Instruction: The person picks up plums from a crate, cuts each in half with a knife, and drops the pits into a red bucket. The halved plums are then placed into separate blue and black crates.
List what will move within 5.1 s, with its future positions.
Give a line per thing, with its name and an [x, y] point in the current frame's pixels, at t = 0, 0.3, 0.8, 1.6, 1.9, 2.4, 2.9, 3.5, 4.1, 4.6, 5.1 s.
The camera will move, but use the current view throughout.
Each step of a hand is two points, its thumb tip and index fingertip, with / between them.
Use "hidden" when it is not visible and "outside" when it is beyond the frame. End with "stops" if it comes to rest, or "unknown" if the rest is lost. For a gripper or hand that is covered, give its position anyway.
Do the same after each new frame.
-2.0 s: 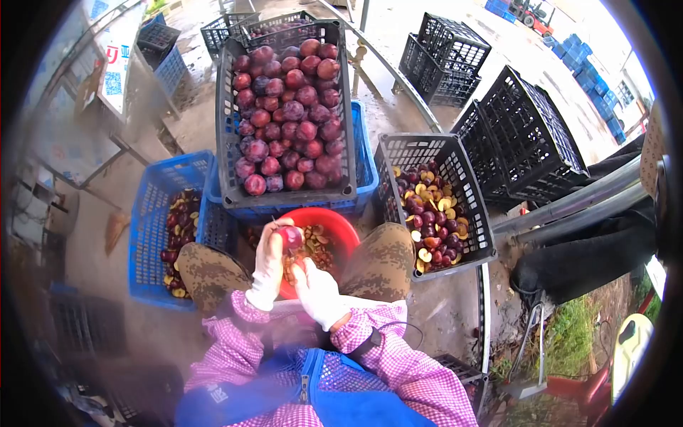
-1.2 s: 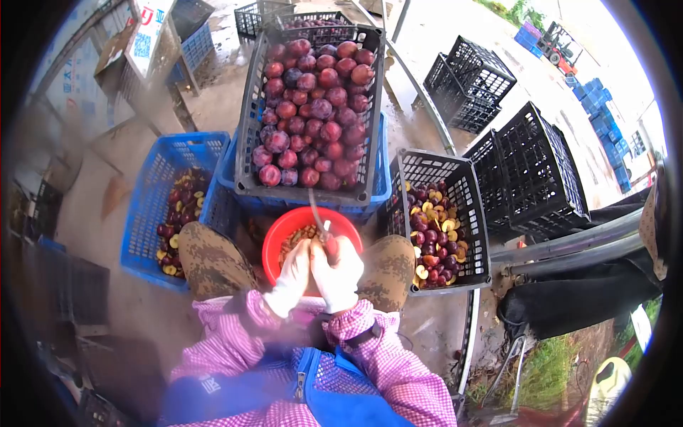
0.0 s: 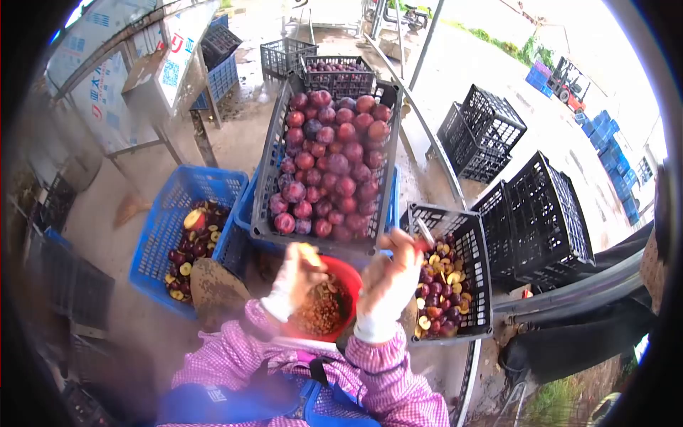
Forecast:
curved knife with red handle: [423, 234] [461, 294] [381, 285] [325, 304] [320, 314] [323, 317] [324, 321] [324, 321] [324, 328] [319, 319] [328, 319]
large purple plum: [295, 192] [302, 201] [318, 220] [304, 303] [306, 308] [305, 301] [303, 299] [309, 303] [307, 306] [312, 298] [311, 294]
left hand: [289, 239]/[311, 247] [327, 195]/[308, 167] [328, 233]/[317, 204] [321, 315]/[309, 284] [320, 324]/[309, 291] [311, 313]/[308, 281] [306, 310]/[297, 272] [316, 316]/[308, 279] [312, 305]/[326, 297] [300, 284]/[322, 286] [319, 294]/[321, 280]
right hand: [407, 238]/[396, 227] [444, 296]/[438, 292] [374, 288]/[366, 288] [327, 311]/[318, 321] [318, 319]/[325, 320] [332, 321]/[328, 344] [325, 329]/[332, 331] [320, 329]/[329, 328] [318, 331]/[325, 329] [315, 324]/[323, 319] [313, 323]/[320, 310]

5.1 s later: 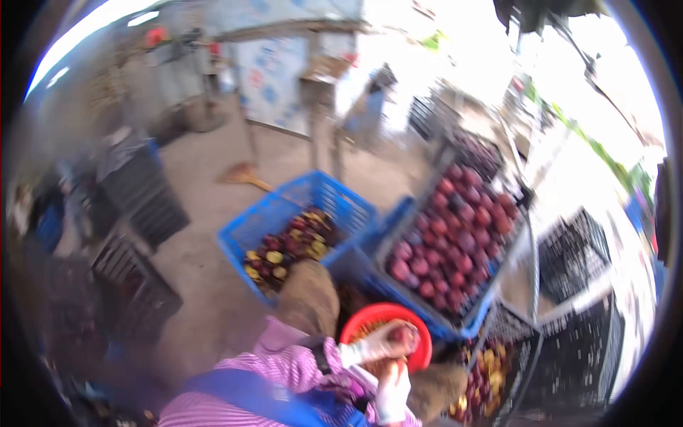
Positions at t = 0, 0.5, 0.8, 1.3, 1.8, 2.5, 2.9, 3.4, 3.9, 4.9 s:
curved knife with red handle: [399, 363] [389, 351] [379, 353] [387, 363] [421, 327] hidden hidden hidden [504, 399] [407, 333]
large purple plum: [401, 336] [393, 326] [391, 324] [393, 298] [397, 339] [387, 337] [380, 336] [395, 335] hidden hidden
red plum: [399, 270] [399, 270] [399, 270] [399, 270] [399, 270] [399, 270] [399, 270] [399, 270] [398, 286] [394, 321]
left hand: [405, 339]/[410, 329] [400, 318]/[401, 325] [393, 315]/[400, 315] [376, 291]/[395, 285] [391, 324]/[396, 331] [387, 315]/[400, 333] [377, 313]/[394, 325] [396, 314]/[408, 321] [408, 261]/[403, 244] [392, 294]/[405, 305]
right hand: [387, 360]/[394, 353] [373, 346]/[381, 339] [373, 350]/[377, 349] [383, 357]/[387, 360] [413, 328]/[417, 332] [453, 346]/[439, 341] [449, 334]/[430, 329] [465, 349]/[451, 346] [506, 397]/[499, 393] [402, 338]/[396, 341]

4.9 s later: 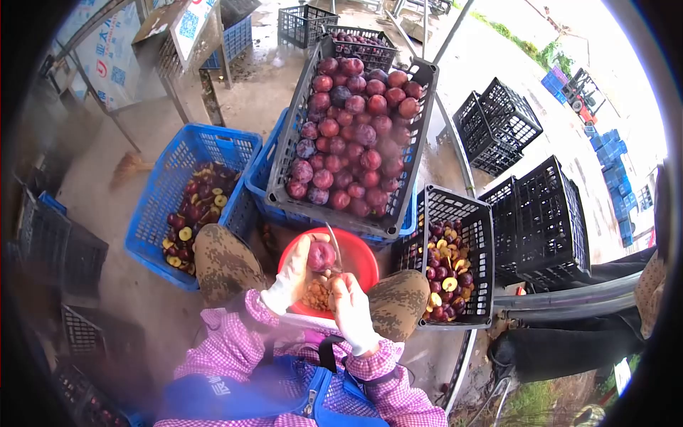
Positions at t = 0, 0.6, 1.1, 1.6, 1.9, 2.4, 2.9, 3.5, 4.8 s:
curved knife with red handle: [338, 267] [329, 288] [337, 296] [328, 296] [333, 293] [325, 297] [324, 295] [324, 297] [330, 264]
red plum: [320, 256] [320, 280] [319, 282] [314, 264] [321, 268] [316, 272] [320, 275] [319, 275] [329, 287]
left hand: [299, 231]/[323, 235] [306, 259]/[322, 261] [310, 253]/[326, 264] [293, 242]/[318, 245] [301, 248]/[325, 253] [322, 269]/[326, 249] [300, 254]/[329, 259] [329, 275]/[324, 253] [323, 261]/[335, 285]
right hand: [335, 275]/[330, 279] [323, 295]/[328, 296] [347, 297]/[340, 324] [323, 303]/[329, 303] [328, 301]/[330, 299] [320, 306]/[324, 303] [317, 300]/[325, 297] [318, 300]/[323, 295] [327, 279]/[341, 276]

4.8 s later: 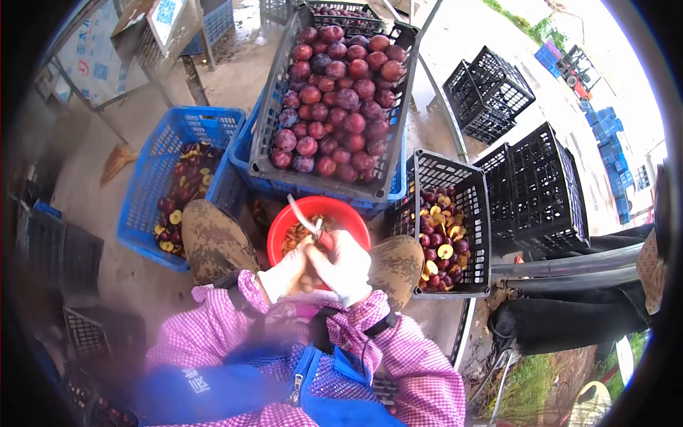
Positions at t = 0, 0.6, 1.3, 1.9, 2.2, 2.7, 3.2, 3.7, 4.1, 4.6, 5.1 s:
curved knife with red handle: [315, 230] [295, 288] [376, 266] [431, 247] [400, 237] [323, 243] [317, 260] [322, 251] [347, 261] [329, 258] [335, 268]
red plum: [315, 254] [292, 234] [263, 207] hidden hidden hidden hidden hidden hidden hidden hidden
small red plum: [281, 158] [281, 158] [281, 158] [299, 155] [309, 154] [308, 240] [305, 253] [310, 251] [326, 264] [314, 255] [313, 247]
left hand: [308, 227]/[322, 252] [315, 265]/[304, 290] [253, 185]/[282, 195] [312, 150]/[296, 131] [315, 155]/[305, 145] [291, 218]/[310, 220] [298, 254]/[297, 227] [307, 242]/[309, 226] [309, 220]/[326, 238] [306, 237]/[315, 242] [314, 252]/[320, 228]
right hand: [311, 245]/[327, 241] [310, 282]/[320, 275] [423, 252]/[435, 240] [422, 247]/[409, 252] [395, 240]/[383, 244] [320, 252]/[311, 256] [307, 268]/[310, 263] [328, 251]/[317, 277] [353, 263]/[349, 296] [322, 263]/[317, 265] [335, 275]/[337, 275]

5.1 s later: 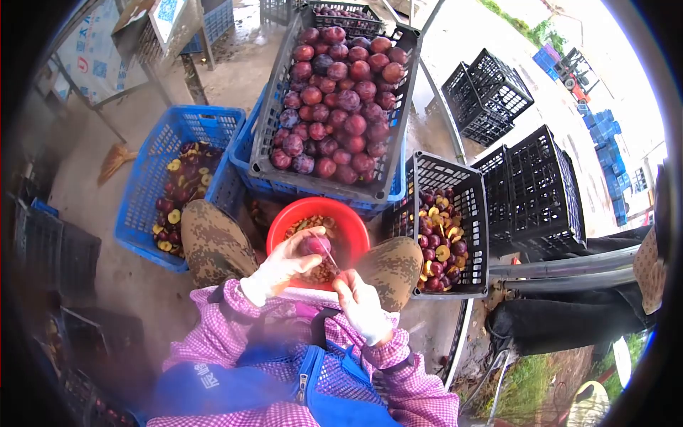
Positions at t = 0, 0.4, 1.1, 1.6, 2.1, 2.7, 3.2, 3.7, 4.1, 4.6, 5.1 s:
curved knife with red handle: [336, 269] [333, 279] [327, 277] [326, 270] [314, 266] [312, 264] [313, 256] [355, 222] [322, 243] [381, 230] [282, 155]
small red plum: [315, 248] [313, 255] [313, 253] [316, 250] [302, 239] [303, 238] [309, 232] [322, 238] [315, 269] [318, 256] [395, 236]
left hand: [316, 253]/[321, 229] [319, 270]/[312, 237] [312, 253]/[319, 237] [305, 239]/[328, 238] [310, 234]/[314, 221] [311, 233]/[311, 221] [302, 217]/[316, 219] [315, 222]/[320, 217] [312, 238]/[327, 249] [312, 231]/[333, 253] [285, 197]/[299, 204]
right hand: [337, 276]/[338, 275] [336, 286]/[343, 284] [325, 283]/[329, 283] [324, 275]/[329, 271] [311, 269]/[317, 265] [308, 268]/[315, 265] [309, 260]/[318, 256] [353, 230]/[348, 227] [324, 245]/[334, 247] [378, 229]/[361, 234] [307, 195]/[322, 185]

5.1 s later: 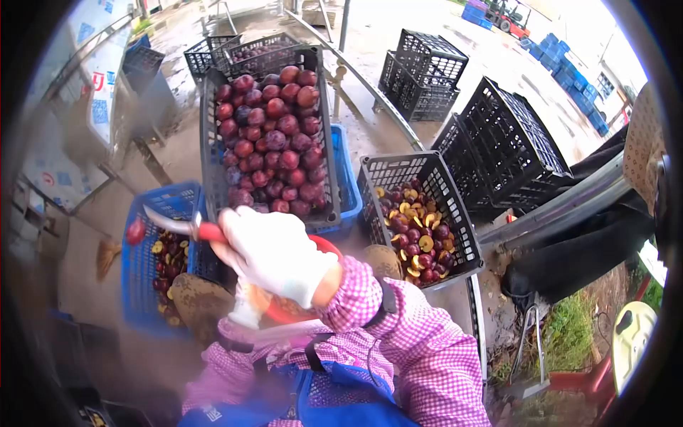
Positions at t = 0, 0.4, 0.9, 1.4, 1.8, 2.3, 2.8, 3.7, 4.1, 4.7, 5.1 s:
curved knife with red handle: [194, 228] [210, 250] [232, 275] [255, 300] [302, 253] [295, 293] [290, 292] [301, 303] [300, 299] [294, 305] [287, 298]
small red plum: [347, 251] [397, 216] hidden hidden hidden hidden hidden hidden hidden hidden hidden
dusky purple plum: [241, 199] [241, 199] [241, 199] [240, 195] [263, 253] [277, 285] [279, 293] [277, 286] [278, 282] [272, 285] [266, 276]
left hand: [243, 249]/[258, 250] [352, 215]/[345, 196] [254, 212]/[237, 200] [249, 200]/[233, 178] [266, 261]/[263, 230] [286, 301]/[274, 267] [288, 306]/[277, 278] [282, 300]/[256, 260] [280, 295]/[269, 264] [284, 290]/[273, 268] [268, 271]/[274, 257]
right hand: [226, 253]/[235, 240] [238, 389]/[234, 374] [263, 366]/[267, 362] [280, 305]/[288, 296] [305, 263]/[297, 274] [294, 297]/[299, 293] [288, 298]/[291, 305] [301, 308]/[309, 307] [295, 305]/[299, 306] [290, 309]/[294, 307] [283, 300]/[285, 300]

